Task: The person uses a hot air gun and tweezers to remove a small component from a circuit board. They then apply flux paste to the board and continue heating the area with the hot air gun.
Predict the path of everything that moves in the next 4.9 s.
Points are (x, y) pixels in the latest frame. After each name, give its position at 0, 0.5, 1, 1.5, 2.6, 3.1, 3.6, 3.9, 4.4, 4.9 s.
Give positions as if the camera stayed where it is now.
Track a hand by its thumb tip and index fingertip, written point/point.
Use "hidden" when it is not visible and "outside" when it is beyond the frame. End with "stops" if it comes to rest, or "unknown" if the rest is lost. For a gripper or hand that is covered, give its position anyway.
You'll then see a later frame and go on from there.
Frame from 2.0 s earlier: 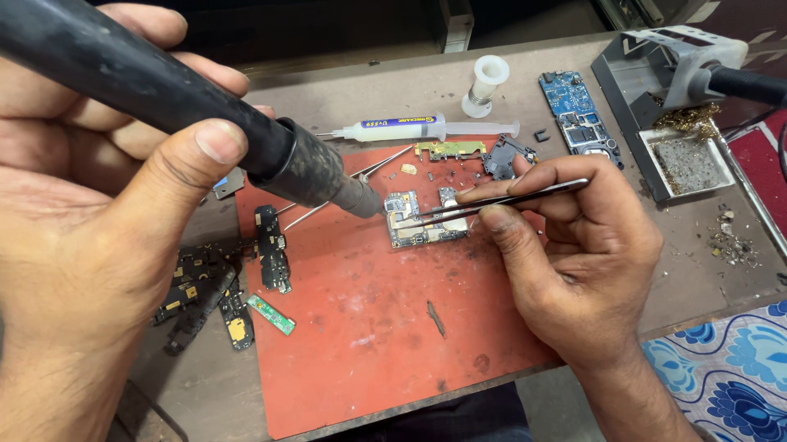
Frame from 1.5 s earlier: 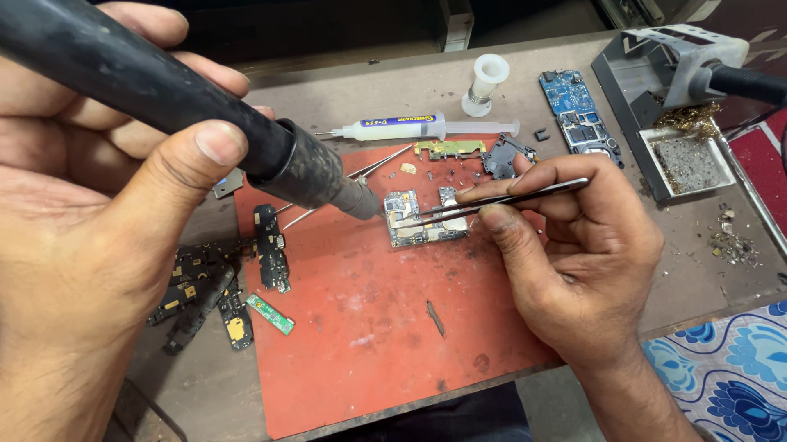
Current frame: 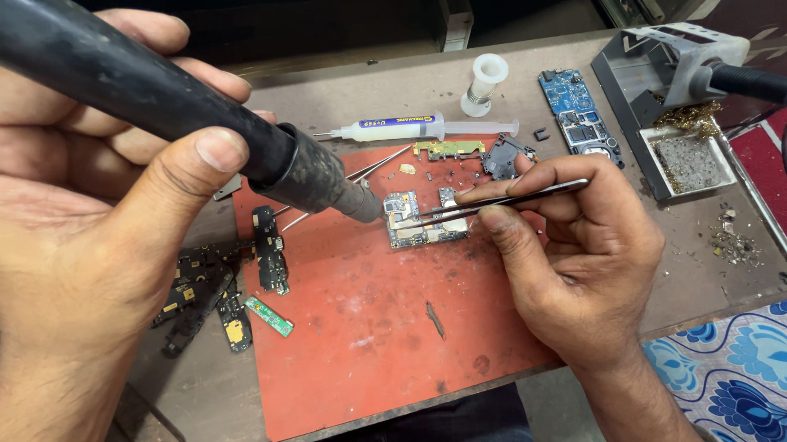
black hot air gun: (191, 110) (192, 110) (187, 105) (191, 113) (198, 119) (205, 118) (211, 125) (210, 128) (222, 128) (220, 128)
left hand: (232, 133)/(164, 43) (232, 136)/(165, 42) (230, 130)/(161, 39) (232, 136)/(162, 43) (244, 143)/(178, 49) (249, 143)/(193, 52) (253, 148)/(198, 56) (253, 153)/(196, 60) (268, 152)/(215, 60) (266, 153)/(212, 59)
right hand: (496, 208)/(520, 181) (495, 208)/(519, 182) (498, 203)/(525, 181) (495, 204)/(522, 180) (504, 199)/(532, 173) (509, 198)/(533, 152) (507, 197)/(531, 145) stops

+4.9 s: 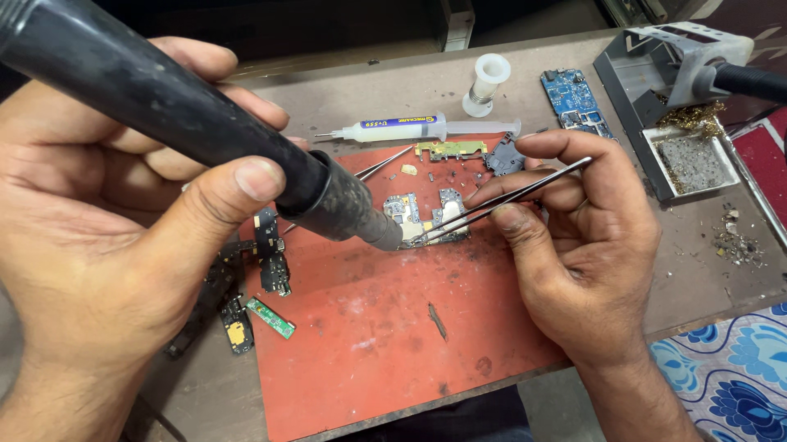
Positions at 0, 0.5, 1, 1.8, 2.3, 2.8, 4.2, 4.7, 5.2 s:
black hot air gun: (216, 131) (208, 127) (202, 127) (209, 136) (207, 132) (202, 127) (191, 128) (246, 145) (261, 145)
metal tweezers: (500, 203) (500, 202) (497, 202) (498, 202) (499, 202) (498, 203) (535, 162) (561, 181) (552, 192)
left hand: (262, 155)/(208, 62) (254, 151)/(194, 60) (250, 153)/(190, 60) (262, 167)/(196, 65) (260, 163)/(195, 64) (249, 158)/(187, 57) (238, 156)/(174, 56) (307, 169)/(249, 85) (327, 174)/(273, 84)
right hand: (505, 200)/(528, 144) (504, 200)/(527, 145) (502, 199)/(527, 144) (501, 200)/(527, 145) (502, 199)/(528, 143) (502, 201)/(528, 146) (528, 163)/(576, 116) (563, 179)/(630, 116) (556, 189)/(630, 126)

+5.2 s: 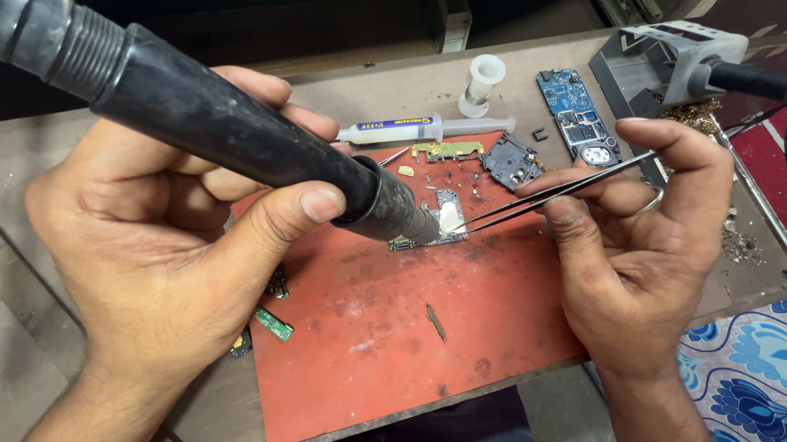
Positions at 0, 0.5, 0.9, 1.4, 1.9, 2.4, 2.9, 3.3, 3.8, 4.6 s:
left hand: (326, 179)/(272, 90) (333, 173)/(278, 75) (320, 178)/(257, 73) (320, 175)/(253, 61) (318, 171)/(257, 62) (315, 173)/(254, 63) (325, 174)/(264, 63) (323, 175)/(264, 63) (320, 177)/(260, 63) (314, 176)/(255, 65)
right hand: (555, 191)/(629, 129) (552, 196)/(622, 137) (547, 196)/(617, 134) (547, 188)/(610, 141) (552, 194)/(605, 151) (551, 196)/(602, 155) (551, 197)/(601, 158) (551, 197)/(603, 154) (550, 198)/(601, 162) (552, 199)/(601, 167)

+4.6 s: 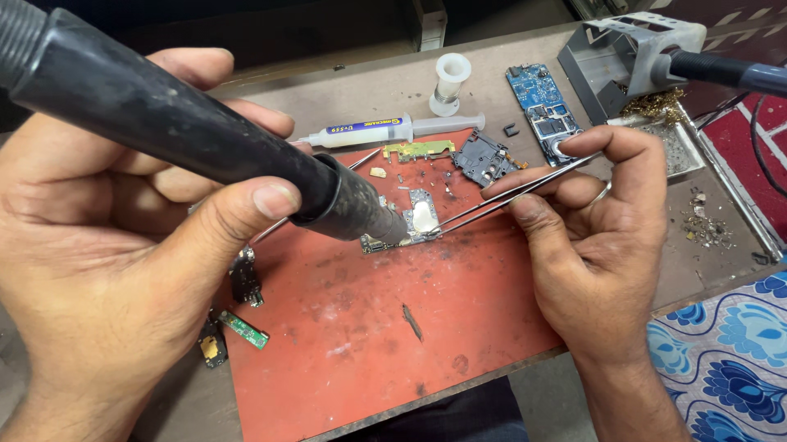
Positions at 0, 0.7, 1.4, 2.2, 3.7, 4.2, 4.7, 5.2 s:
black hot air gun: (223, 145) (230, 148) (221, 147) (231, 153) (239, 149) (228, 152) (244, 156) (228, 148)
left hand: (277, 178)/(210, 69) (288, 179)/(217, 66) (282, 186)/(215, 72) (294, 187)/(224, 72) (299, 178)/(225, 64) (289, 185)/(219, 67) (303, 189)/(235, 81) (291, 187)/(219, 70)

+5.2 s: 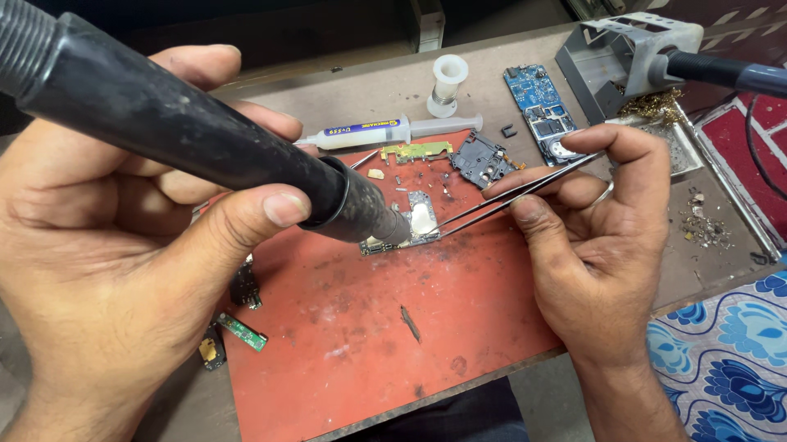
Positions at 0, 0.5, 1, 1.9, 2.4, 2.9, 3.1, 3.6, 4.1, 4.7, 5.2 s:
black hot air gun: (229, 149) (239, 153) (238, 153) (240, 157) (222, 147) (217, 149) (228, 148) (229, 131) (258, 111) stops
left hand: (292, 187)/(220, 70) (298, 190)/(229, 75) (299, 189)/(232, 77) (298, 192)/(232, 84) (286, 184)/(212, 64) (284, 188)/(211, 65) (287, 181)/(217, 67) (275, 158)/(204, 49) (281, 124)/(226, 21) (282, 112)/(234, 14) (283, 113)/(235, 17)

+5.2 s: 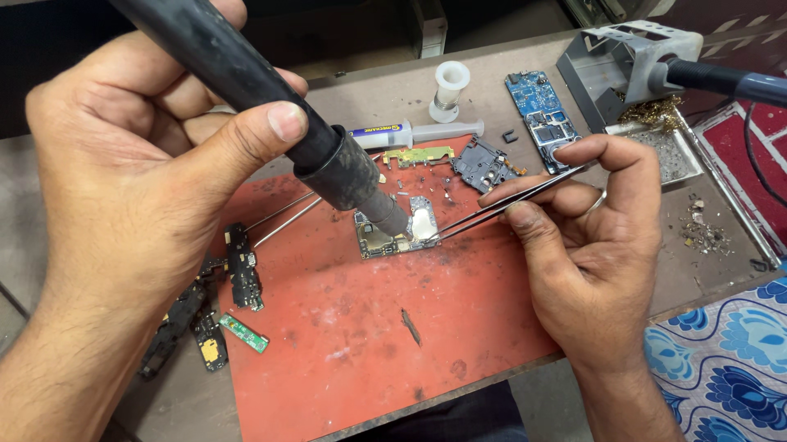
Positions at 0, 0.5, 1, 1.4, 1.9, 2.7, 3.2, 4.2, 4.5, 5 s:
black hot air gun: (267, 104) (268, 107) (267, 107) (275, 107) (279, 110) (289, 115) (276, 115) (246, 116) stops
left hand: (289, 110)/(244, 17) (290, 112)/(245, 18) (289, 115)/(244, 21) (298, 114)/(250, 18) (305, 125)/(255, 15) (307, 136)/(259, 14) (300, 132)/(246, 19) (265, 133)/(195, 8) stops
right hand: (519, 199)/(566, 156) (520, 201)/(566, 157) (521, 199)/(565, 161) (519, 199)/(564, 165) (520, 198)/(567, 155) (518, 199)/(564, 158) (516, 200)/(560, 156) (512, 195)/(555, 146) stops

